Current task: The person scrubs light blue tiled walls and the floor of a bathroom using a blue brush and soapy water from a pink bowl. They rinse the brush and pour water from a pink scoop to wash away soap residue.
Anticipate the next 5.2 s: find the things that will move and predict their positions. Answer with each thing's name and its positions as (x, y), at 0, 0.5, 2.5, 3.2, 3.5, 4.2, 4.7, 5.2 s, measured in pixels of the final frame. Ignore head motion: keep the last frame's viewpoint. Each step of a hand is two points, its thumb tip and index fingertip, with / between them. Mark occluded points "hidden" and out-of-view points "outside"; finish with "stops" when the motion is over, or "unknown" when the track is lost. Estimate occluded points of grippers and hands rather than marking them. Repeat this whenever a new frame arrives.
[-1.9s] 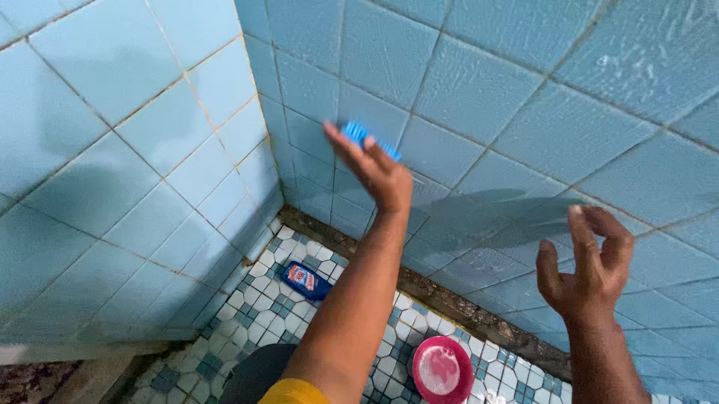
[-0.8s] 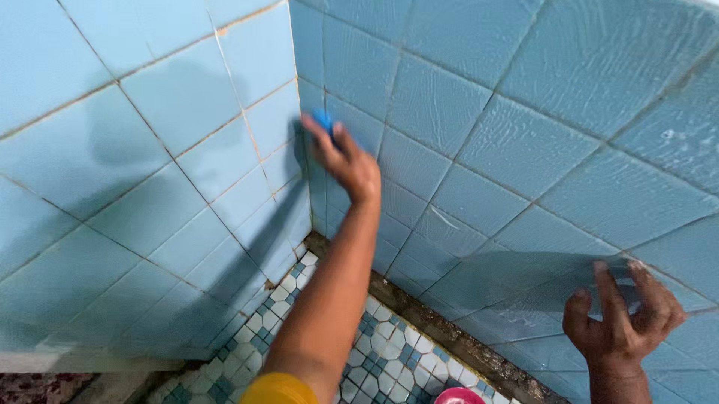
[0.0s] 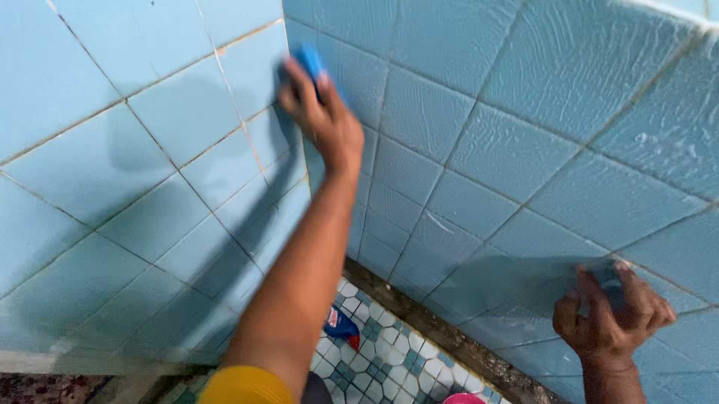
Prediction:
blue scrub brush: (313, 70) (330, 166) hidden hidden (528, 247) (478, 327) outside outside
left hand: (325, 84)/(288, 65) (337, 170)/(311, 163) (544, 246)/(540, 236) (581, 288)/(576, 253) (526, 265)/(500, 210) (468, 302)/(451, 271) (413, 318)/(411, 294) (410, 327)/(405, 303)

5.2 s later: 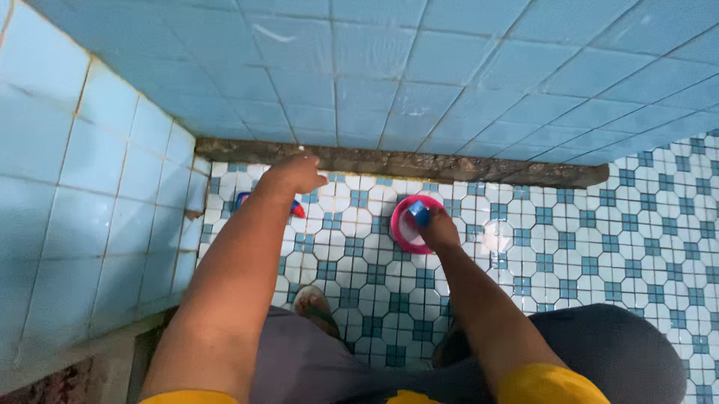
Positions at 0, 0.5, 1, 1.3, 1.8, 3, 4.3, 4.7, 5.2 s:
blue scrub brush: (419, 213) (420, 112) (437, 67) (426, 152) (421, 152) (484, 143) (464, 140) (437, 128) (428, 187)
left hand: (326, 181)/(315, 162) (352, 174)/(342, 146) (322, 169)/(306, 143) (346, 153)/(329, 117) (330, 131)/(261, 89) (319, 141)/(265, 89) (313, 140)/(263, 83) (312, 140)/(260, 88) (311, 147)/(266, 89)
right hand: (418, 228)/(429, 210) (407, 125)/(418, 121) (427, 92)/(447, 90) (442, 139)/(424, 142) (436, 138)/(415, 143) (477, 141)/(463, 141) (477, 125)/(454, 133) (421, 123)/(444, 132) (419, 201)/(432, 196)

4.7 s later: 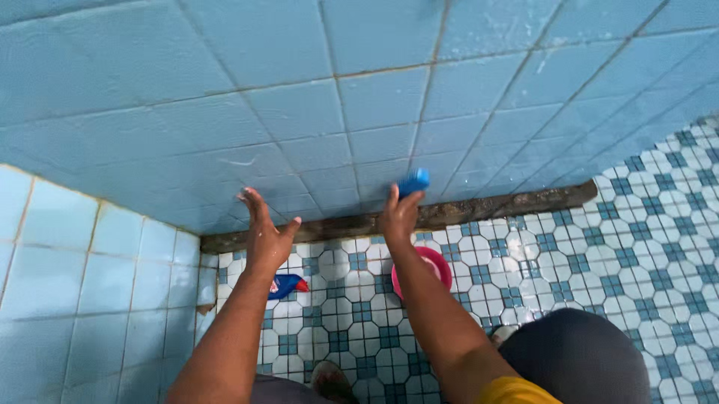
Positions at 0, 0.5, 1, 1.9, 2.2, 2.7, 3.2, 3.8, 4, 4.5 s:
blue scrub brush: (411, 184) (421, 235) (421, 269) (376, 197) (346, 168) (357, 172) (380, 196) (343, 180) (336, 178) (362, 206)
left hand: (299, 219)/(247, 186) (299, 225)/(253, 186) (300, 271)/(284, 255) (301, 252)/(286, 236) (295, 254)/(280, 239) (296, 252)/(282, 238) (299, 256)/(288, 238) (351, 188)/(348, 185) (338, 181)/(334, 185) (364, 196)/(357, 202)
right hand: (394, 183)/(418, 186) (415, 250)/(427, 243) (422, 285)/(434, 268) (375, 197)/(365, 203) (342, 177)/(343, 180) (350, 178)/(362, 168) (372, 208)/(384, 190) (352, 190)/(355, 174) (351, 194)/(349, 168) (437, 200)/(435, 160)

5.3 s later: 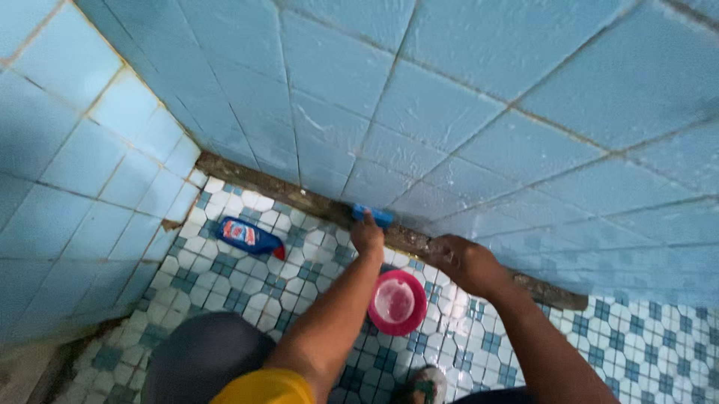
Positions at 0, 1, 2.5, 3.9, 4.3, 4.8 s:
blue scrub brush: (373, 215) (349, 199) (339, 204) (408, 227) (366, 211) (418, 202)
left hand: (360, 204)/(361, 220) (341, 189)/(348, 193) (337, 201)/(332, 208) (405, 223)/(411, 239) (364, 206)/(375, 217) (404, 205)/(408, 211)
right hand: (430, 262)/(437, 241) (438, 266)/(441, 246) (474, 273)/(475, 258) stops

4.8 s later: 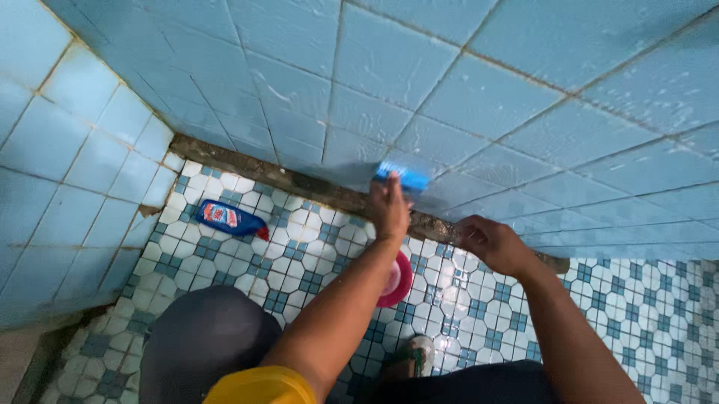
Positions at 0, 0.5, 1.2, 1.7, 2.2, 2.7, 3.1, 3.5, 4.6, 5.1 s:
blue scrub brush: (401, 177) (383, 185) (351, 192) (397, 264) (384, 272) (334, 221) (261, 103) (200, 118) (264, 183) (307, 166)
left hand: (387, 181)/(391, 187) (376, 178)/(380, 193) (326, 187)/(299, 181) (264, 228)/(252, 206) (251, 229)/(251, 225) (286, 193)/(282, 191) (276, 184)/(281, 180) (286, 198)/(293, 194) (247, 194)/(255, 188) (286, 175)/(296, 177)
right hand: (460, 247)/(460, 232) (434, 240)/(435, 222) (341, 213)/(363, 195) (380, 267)/(397, 269) (375, 280)/(390, 275) (333, 229)/(342, 210) (282, 134)/(258, 114) (230, 139)/(207, 123) (271, 190)/(259, 175) (328, 178)/(302, 161)

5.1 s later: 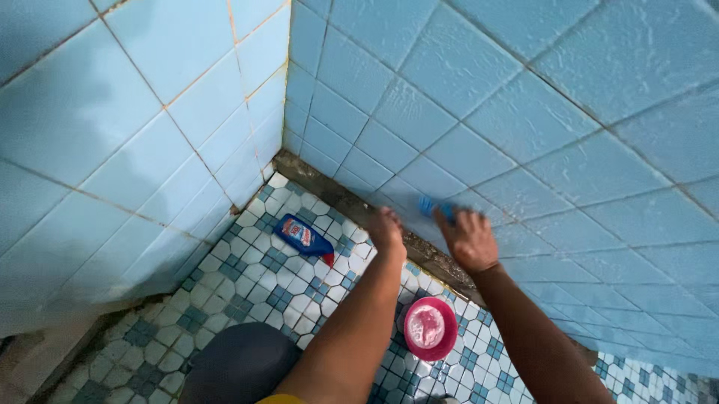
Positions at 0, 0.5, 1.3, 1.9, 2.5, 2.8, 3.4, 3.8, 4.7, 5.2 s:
blue scrub brush: (440, 210) (490, 198) (365, 185) (340, 178) (346, 182) (379, 197) (327, 164) (317, 125) (302, 141) (299, 146)
left hand: (383, 208)/(391, 213) (482, 209)/(480, 208) (358, 180)/(352, 181) (338, 175)/(314, 171) (348, 186)/(328, 181) (377, 194)/(369, 191) (323, 157)/(322, 166) (319, 126)/(294, 122) (303, 141)/(285, 143) (298, 139)/(300, 147)
right hand: (455, 225)/(440, 205) (494, 216)/(498, 194) (497, 271)/(509, 234) (492, 287)/(501, 249) (481, 290)/(490, 251) (477, 295)/(483, 255) (459, 288)/(459, 247) (452, 289)/(452, 254) (452, 292)/(449, 267) (448, 293)/(447, 269)

